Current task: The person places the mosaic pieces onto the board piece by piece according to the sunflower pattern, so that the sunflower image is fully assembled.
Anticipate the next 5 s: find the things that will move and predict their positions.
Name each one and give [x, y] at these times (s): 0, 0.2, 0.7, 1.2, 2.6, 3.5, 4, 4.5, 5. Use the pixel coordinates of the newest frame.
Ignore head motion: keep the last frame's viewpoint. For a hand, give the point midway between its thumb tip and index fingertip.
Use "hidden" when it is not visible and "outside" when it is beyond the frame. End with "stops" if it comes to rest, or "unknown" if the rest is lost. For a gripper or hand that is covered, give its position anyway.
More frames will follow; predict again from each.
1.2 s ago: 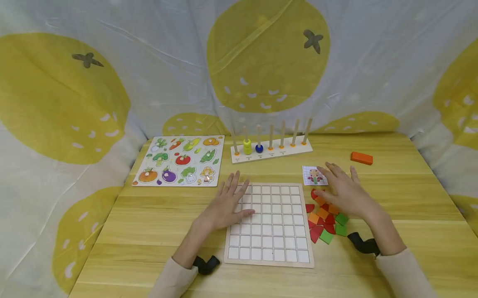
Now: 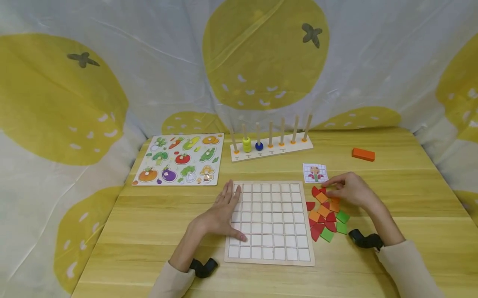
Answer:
red triangle mosaic piece: [323, 190] [324, 190] [326, 189] [328, 189] [280, 198] stops
right hand: [320, 191] [320, 192] [321, 192] [325, 191] [276, 201] [274, 198] [273, 197] [277, 193] [316, 193]

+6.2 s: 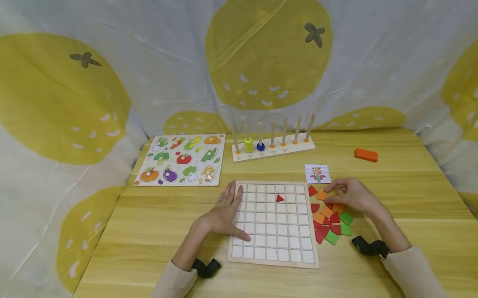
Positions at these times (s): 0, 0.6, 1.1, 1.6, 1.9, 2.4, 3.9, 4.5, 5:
orange square mosaic piece: [322, 195] [322, 195] [322, 193] [311, 191] [288, 196] [272, 198] stops
right hand: [320, 198] [320, 197] [321, 195] [308, 194] [286, 198] [268, 199] [291, 195] [318, 194] [332, 194]

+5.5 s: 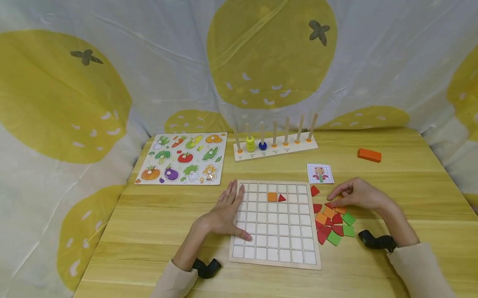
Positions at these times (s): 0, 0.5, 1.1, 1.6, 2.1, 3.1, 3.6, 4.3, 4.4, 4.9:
red triangle mosaic piece: [329, 204] [325, 198] [324, 195] [325, 193] [294, 191] [263, 197] stops
right hand: [326, 203] [322, 200] [321, 199] [321, 197] [290, 194] [258, 199] [258, 199] [258, 199] [258, 199] [289, 194]

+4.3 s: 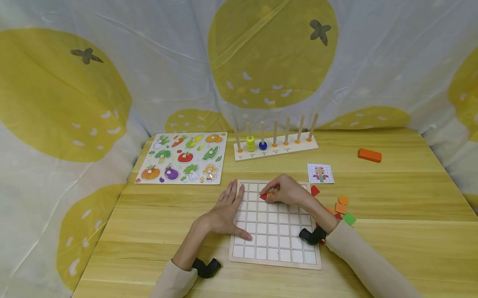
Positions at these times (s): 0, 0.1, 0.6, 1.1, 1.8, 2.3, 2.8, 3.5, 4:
orange square mosaic piece: [329, 213] [329, 213] [329, 213] [329, 213] [325, 203] [327, 202] [315, 197] [285, 206] [284, 207]
right hand: [259, 199] [259, 199] [289, 194] [319, 205] [322, 204] [325, 203] [313, 200] [283, 209] [283, 208]

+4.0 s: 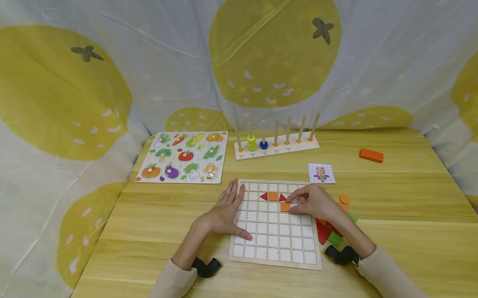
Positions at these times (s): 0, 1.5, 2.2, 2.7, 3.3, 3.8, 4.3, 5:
orange circle mosaic piece: [344, 199] [344, 199] [344, 199] [342, 199] [304, 200] [275, 206] stops
right hand: [283, 208] [338, 198] [333, 204] [338, 201] [299, 203] [270, 208] [271, 208] [267, 209]

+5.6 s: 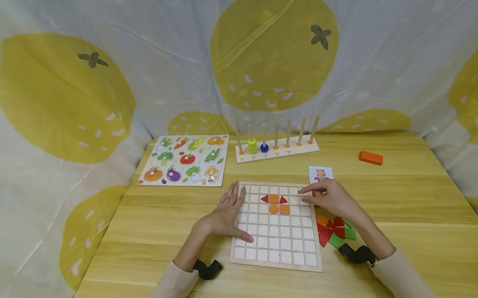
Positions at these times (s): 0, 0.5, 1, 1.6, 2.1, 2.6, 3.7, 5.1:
red triangle mosaic piece: [329, 224] [329, 224] [329, 224] [330, 216] [328, 214] [314, 209] [284, 219] [283, 219]
right hand: [296, 199] [325, 206] [332, 224] [327, 215] [323, 216] [308, 212] [279, 221] [327, 216]

